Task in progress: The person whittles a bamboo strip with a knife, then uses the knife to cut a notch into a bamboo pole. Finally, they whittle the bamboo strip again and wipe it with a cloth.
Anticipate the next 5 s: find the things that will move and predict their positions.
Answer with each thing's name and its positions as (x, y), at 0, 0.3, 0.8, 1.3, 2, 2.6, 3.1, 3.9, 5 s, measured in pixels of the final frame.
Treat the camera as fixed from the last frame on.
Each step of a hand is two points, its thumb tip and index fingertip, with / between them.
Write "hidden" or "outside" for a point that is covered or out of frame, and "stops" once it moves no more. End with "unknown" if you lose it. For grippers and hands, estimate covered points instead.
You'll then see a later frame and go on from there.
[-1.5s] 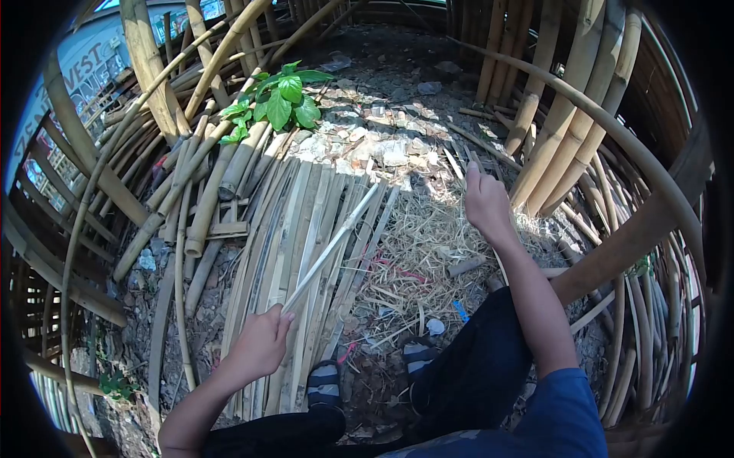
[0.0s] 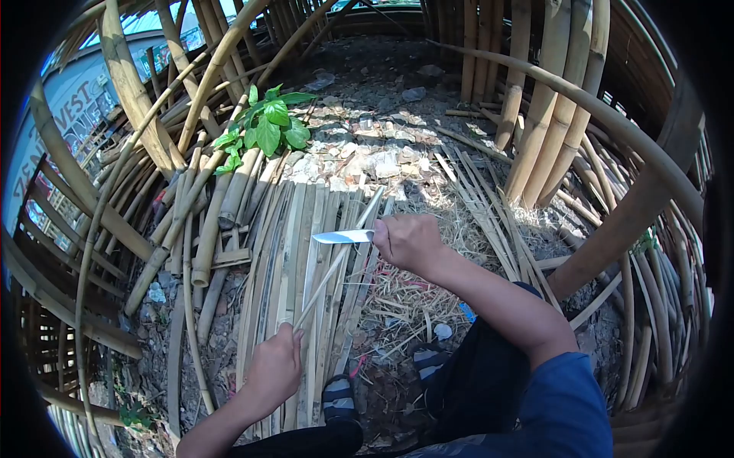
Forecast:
long pale bamboo strip: (329, 274) (324, 278) (312, 272) (321, 270) (334, 268) (334, 273) (318, 287) (334, 286) (313, 289)
knife with green handle: (353, 236) (378, 207) (403, 177) (355, 233) (355, 235) (361, 235) (373, 223) (391, 205) (435, 177)
left hand: (300, 336)/(290, 342) (294, 340)/(285, 347) (282, 337)/(274, 343) (283, 339)/(279, 341) (303, 336)/(292, 345) (305, 333)/(293, 344) (293, 345)/(286, 362) (308, 335)/(306, 358) (287, 343)/(288, 368)
right hand: (376, 221)/(391, 234) (401, 198)/(413, 212) (425, 180)/(424, 212) (380, 219)/(392, 234) (381, 226)/(386, 240) (387, 217)/(401, 225) (501, 153)/(495, 175) (414, 197)/(421, 218) (446, 184)/(451, 204)

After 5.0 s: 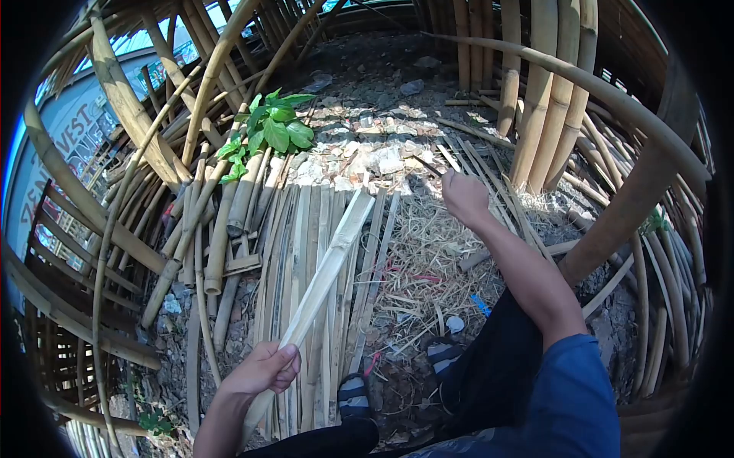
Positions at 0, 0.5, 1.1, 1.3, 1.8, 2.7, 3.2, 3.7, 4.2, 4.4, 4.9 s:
long pale bamboo strip: (315, 290) (313, 285) (350, 275) (377, 265) (374, 253) (349, 247) (344, 251) (349, 242) (341, 244) (337, 246) (330, 255)
knife with green handle: (432, 169) (410, 174) (399, 191) (434, 165) (453, 141) (354, 246) (344, 252) (342, 258) (340, 257) (350, 236) (381, 195)
left hand: (293, 344)/(295, 369) (292, 332)/(296, 359) (300, 289)/(347, 310) (314, 312)/(353, 339) (333, 316)/(342, 335) (318, 303)/(321, 323) (311, 304)/(318, 327) (320, 294)/(322, 316) (310, 296)/(317, 320) (308, 300)/(315, 324) (303, 304)/(308, 328)
right hand: (445, 176)/(451, 195) (405, 187)/(416, 216) (373, 206)/(379, 227) (407, 176)/(412, 196) (452, 154)/(442, 182) (363, 248)/(389, 242) (365, 254)/(380, 263) (364, 237)/(370, 251) (364, 242)/(376, 259) (370, 226)/(381, 243) (405, 189)/(414, 210)

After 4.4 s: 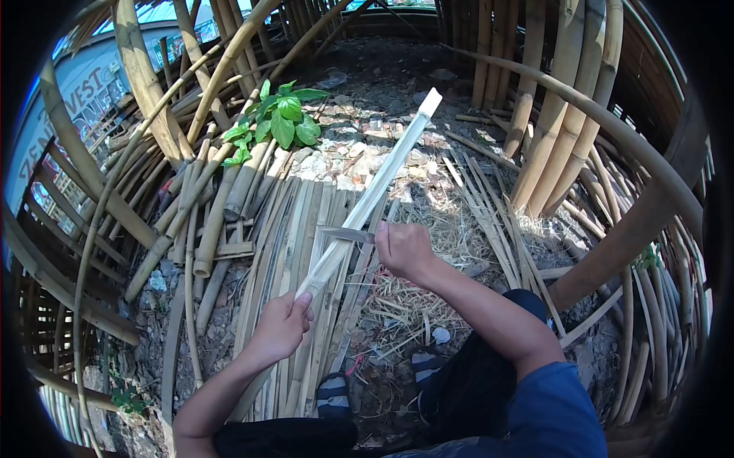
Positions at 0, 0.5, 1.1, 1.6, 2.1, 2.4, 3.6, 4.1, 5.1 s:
long pale bamboo strip: (342, 243) (334, 251) (367, 304) (366, 301) (371, 300) (369, 305) (369, 305) (387, 305) (373, 289)
knife with green handle: (356, 235) (390, 199) (388, 290) (397, 281) (397, 275) (423, 253) (388, 283) (478, 248) (360, 296)
left hand: (307, 293)/(310, 318) (301, 298)/(303, 322) (333, 337)/(331, 357) (330, 341)/(328, 358) (330, 341)/(328, 358) (324, 346)/(322, 365) (326, 345)/(326, 364) (328, 346)/(326, 367) (346, 332)/(339, 338)
right hand: (378, 228)/(385, 246) (415, 196)/(420, 217) (401, 285)/(408, 298) (411, 273)/(418, 281) (413, 267)/(418, 276) (434, 245)/(439, 258) (404, 277)/(406, 290) (483, 242)/(475, 257) (380, 286)/(383, 300)

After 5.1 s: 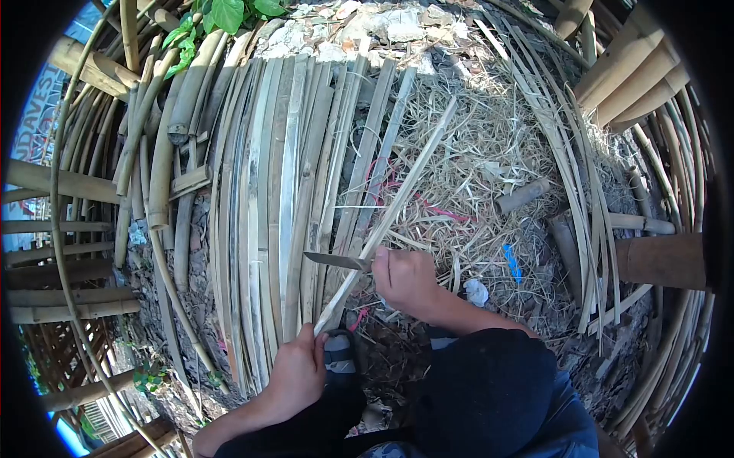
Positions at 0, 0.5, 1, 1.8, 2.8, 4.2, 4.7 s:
long pale bamboo strip: (369, 247) (366, 238) (369, 236) (370, 236) (374, 245) (384, 254) (383, 254)
knife with green handle: (347, 262) (357, 249) (359, 249) (375, 239) (389, 223) (423, 193) (423, 191)
left hand: (325, 337)/(315, 345) (318, 334)/(310, 341) (314, 338)/(309, 342) (312, 345)/(310, 341) (322, 345)/(312, 352) (325, 354)/(314, 361) (323, 356)/(313, 362)
right hand: (381, 245)/(389, 263) (386, 238)/(395, 254) (389, 237)/(401, 258) (403, 235)/(412, 260) (410, 222)/(418, 242) (443, 186)/(453, 207) (448, 193)/(456, 214)

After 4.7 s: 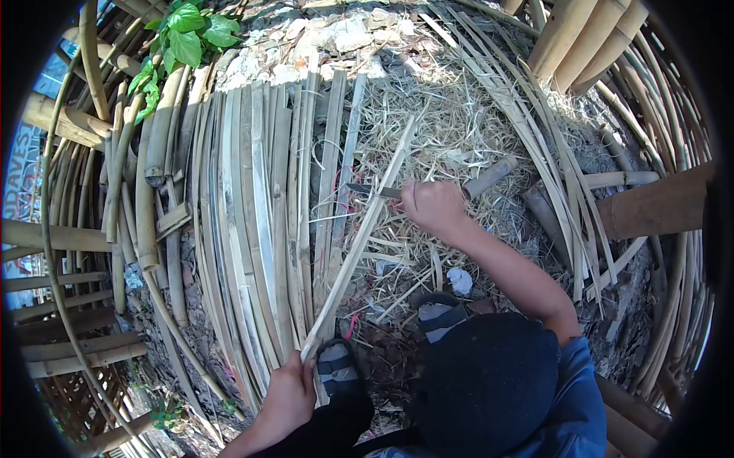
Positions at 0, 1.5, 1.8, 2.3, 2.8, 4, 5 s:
long pale bamboo strip: (353, 258) (347, 260) (347, 254) (355, 272) (352, 267) (349, 265) (329, 262)
knife with green handle: (383, 191) (367, 222) (354, 235) (410, 174) (367, 217) (373, 210) (421, 153)
left hand: (312, 363)/(304, 370) (311, 363)/(304, 370) (308, 358)/(300, 367) (310, 370)/(302, 377) (314, 368)/(305, 375) (308, 375)/(303, 380) (297, 375)/(297, 382)
right hand: (408, 188)/(421, 207) (385, 228)/(394, 236) (380, 229)/(393, 243) (429, 170)/(441, 185) (391, 210)/(406, 228) (398, 201)/(413, 218) (438, 141)/(449, 162)

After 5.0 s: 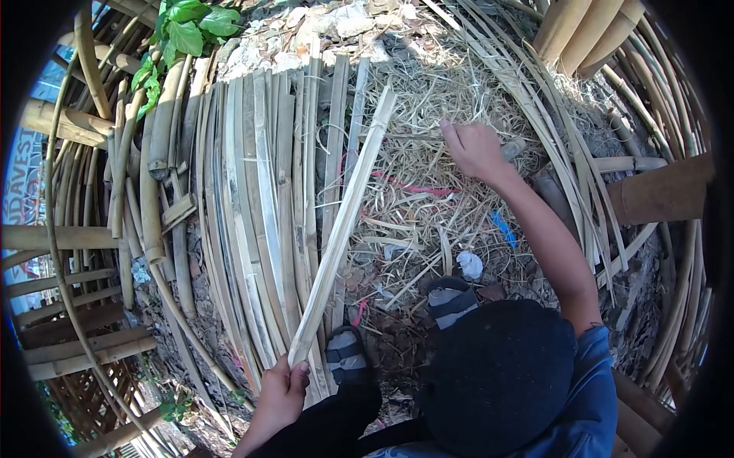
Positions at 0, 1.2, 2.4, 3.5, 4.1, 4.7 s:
long pale bamboo strip: (335, 246) (328, 249) (330, 242) (316, 261) (321, 263) (322, 261)
knife with green handle: (428, 133) (366, 179) (339, 229) (317, 255) (337, 238) (332, 228)
left hand: (304, 363)/(304, 371) (302, 349)/(296, 337) (305, 344)/(303, 342) (290, 342)/(294, 346) (298, 349)/(295, 340) (300, 350)/(294, 339)
right hand: (444, 120)/(457, 142) (378, 200)/(400, 205) (358, 242)/(378, 246) (335, 265)/(351, 265) (347, 249)/(369, 252) (346, 244)/(368, 249)

